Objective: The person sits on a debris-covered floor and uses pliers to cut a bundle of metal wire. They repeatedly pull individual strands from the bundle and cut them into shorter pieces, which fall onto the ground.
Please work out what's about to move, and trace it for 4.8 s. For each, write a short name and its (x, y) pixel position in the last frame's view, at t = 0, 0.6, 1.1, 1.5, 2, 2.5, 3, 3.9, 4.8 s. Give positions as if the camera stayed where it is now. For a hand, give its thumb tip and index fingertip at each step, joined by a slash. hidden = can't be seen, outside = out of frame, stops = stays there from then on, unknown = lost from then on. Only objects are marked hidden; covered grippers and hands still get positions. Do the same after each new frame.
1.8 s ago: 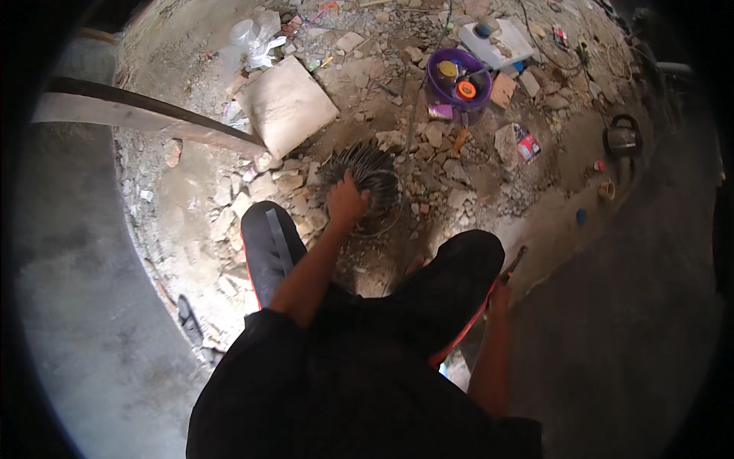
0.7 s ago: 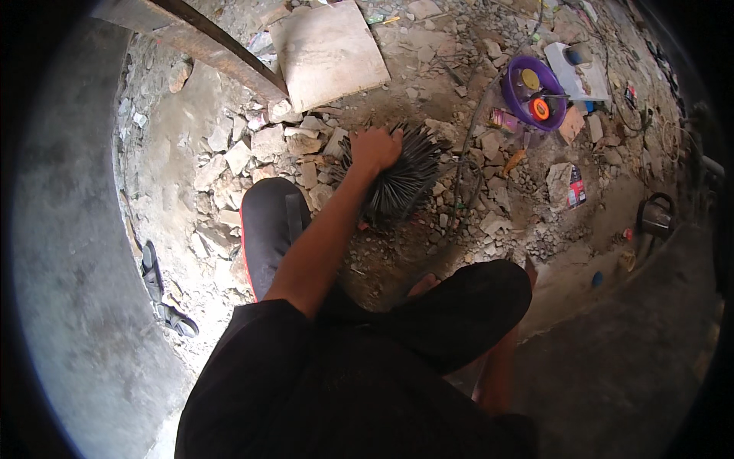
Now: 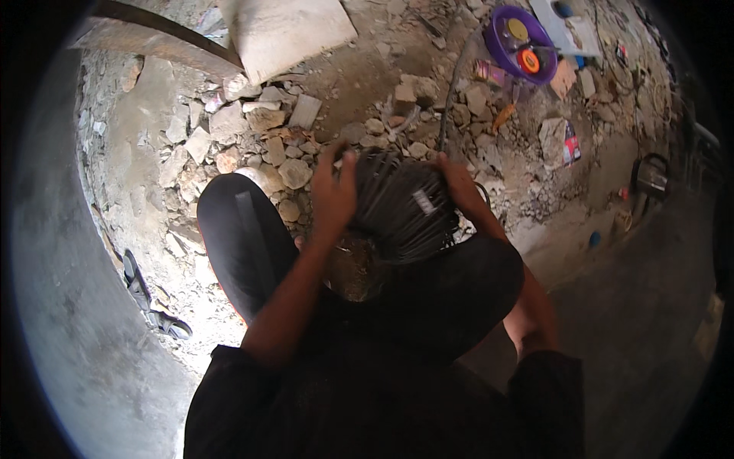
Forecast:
bundle of bent metal wire loops: (398, 209) (363, 237) (362, 232) (402, 222) (377, 174) (365, 157) (351, 175) (314, 88) (312, 82)
left hand: (350, 154)/(346, 143) (316, 180)/(316, 188) (317, 185)/(325, 198) (401, 202)/(391, 220) (302, 182)/(292, 174) (376, 202)/(339, 191) (330, 164)/(303, 183) (297, 77)/(250, 80) (322, 84)/(258, 77)
right hand: (439, 157)/(424, 168) (426, 217)/(404, 224) (431, 210)/(404, 218) (442, 204)/(413, 210) (451, 149)/(443, 150) (397, 192)/(413, 171) (359, 122)/(383, 143) (331, 93)/(352, 47) (339, 76)/(352, 40)

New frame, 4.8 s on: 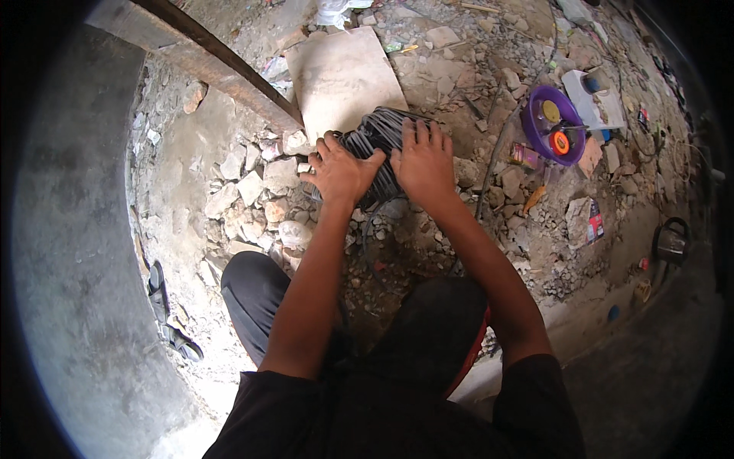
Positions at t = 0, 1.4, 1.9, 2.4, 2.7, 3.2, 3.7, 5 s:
bundle of bent metal wire loops: (374, 155) (379, 161) (381, 160) (381, 166) (385, 170) (386, 173) (371, 170) (379, 167)
left hand: (381, 156)/(322, 137) (378, 170)/(327, 139) (362, 164)/(323, 136) (366, 182)/(318, 146) (371, 190)/(325, 150) (382, 180)/(320, 160) (371, 189)/(320, 161) (376, 176)/(322, 149)
right hand: (398, 151)/(412, 118) (404, 151)/(411, 120) (451, 216)/(461, 210) (410, 211)/(409, 189) (385, 207)/(395, 170) (396, 218)/(395, 176) (399, 187)/(406, 139) (508, 319)/(525, 318)

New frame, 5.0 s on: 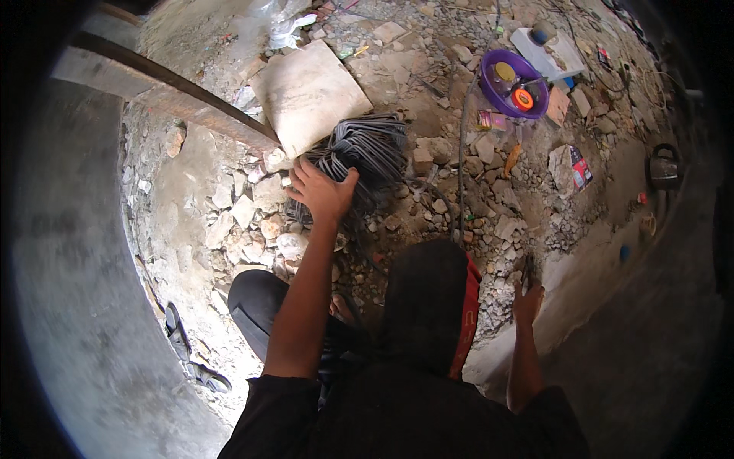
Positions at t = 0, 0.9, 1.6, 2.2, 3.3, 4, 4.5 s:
pliers with black and orange handles: (528, 275) (529, 275) (530, 279) (542, 271) (378, 197) (378, 191) (370, 201)
right hand: (519, 283)/(535, 280) (518, 270)/(524, 268) (511, 285)/(520, 289) (543, 245)/(553, 233) (422, 201)/(401, 190) (417, 194)/(401, 187) (406, 209)/(390, 197)

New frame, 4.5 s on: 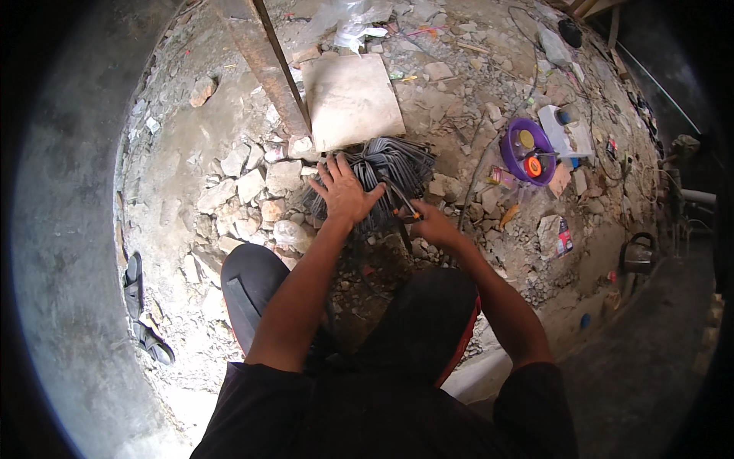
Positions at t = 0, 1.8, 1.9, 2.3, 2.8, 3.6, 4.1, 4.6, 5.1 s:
right hand: (412, 232)/(399, 217) (408, 238)/(401, 231) (412, 236)/(404, 229) (419, 228)/(400, 216) (407, 216)/(409, 215) (412, 237)/(421, 223) (417, 217)/(424, 206) (424, 244)/(429, 217) (425, 203)/(436, 181)

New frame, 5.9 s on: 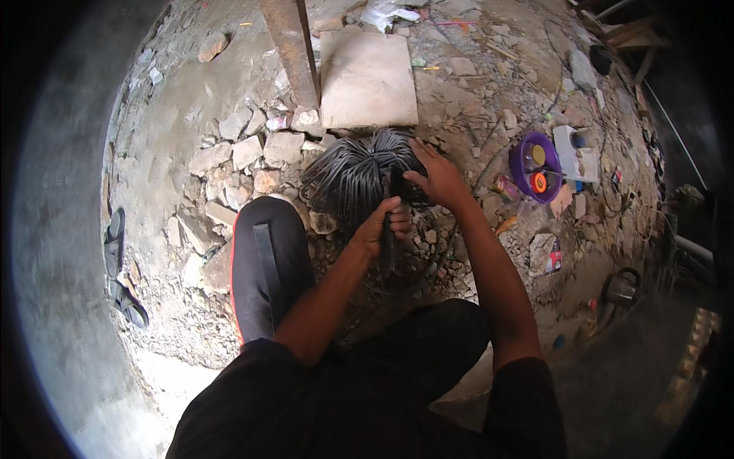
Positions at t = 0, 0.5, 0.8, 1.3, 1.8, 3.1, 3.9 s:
bundle of bent metal wire loops: (369, 176) (374, 200) (374, 200) (382, 206) (385, 198) (382, 189) (384, 187)
pliers with black and orange handles: (391, 207) (412, 229) (419, 253) (409, 243) (423, 209) (408, 232) (407, 224)
left hand: (396, 197)/(395, 209) (422, 224)/(429, 230) (426, 244)/(418, 250) (402, 228)/(427, 183) (410, 183)/(408, 148) (399, 176)/(393, 144) (394, 172)/(394, 142)
right hand: (405, 177)/(415, 141) (415, 241)/(423, 230) (422, 261)/(418, 263) (406, 262)/(415, 256) (437, 230)/(444, 218) (411, 247)/(412, 241) (418, 244)/(411, 241)

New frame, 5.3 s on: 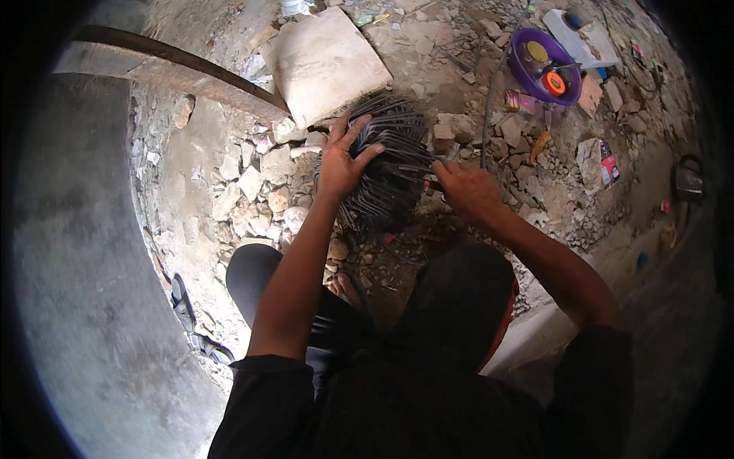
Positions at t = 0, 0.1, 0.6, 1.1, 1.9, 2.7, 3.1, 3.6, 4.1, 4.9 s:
pliers with black and orange handles: (424, 177) (418, 195) (430, 173) (424, 183) (426, 172) (413, 200) (415, 204) (418, 182) stops
right hand: (444, 202)/(440, 172) (435, 212)/(430, 181) (448, 202)/(437, 179) (442, 199)/(429, 187) (449, 185)/(426, 176) (422, 222)/(426, 207) (426, 221)/(422, 203) (446, 206)/(429, 196) (442, 212)/(420, 199) (437, 209)/(429, 194)

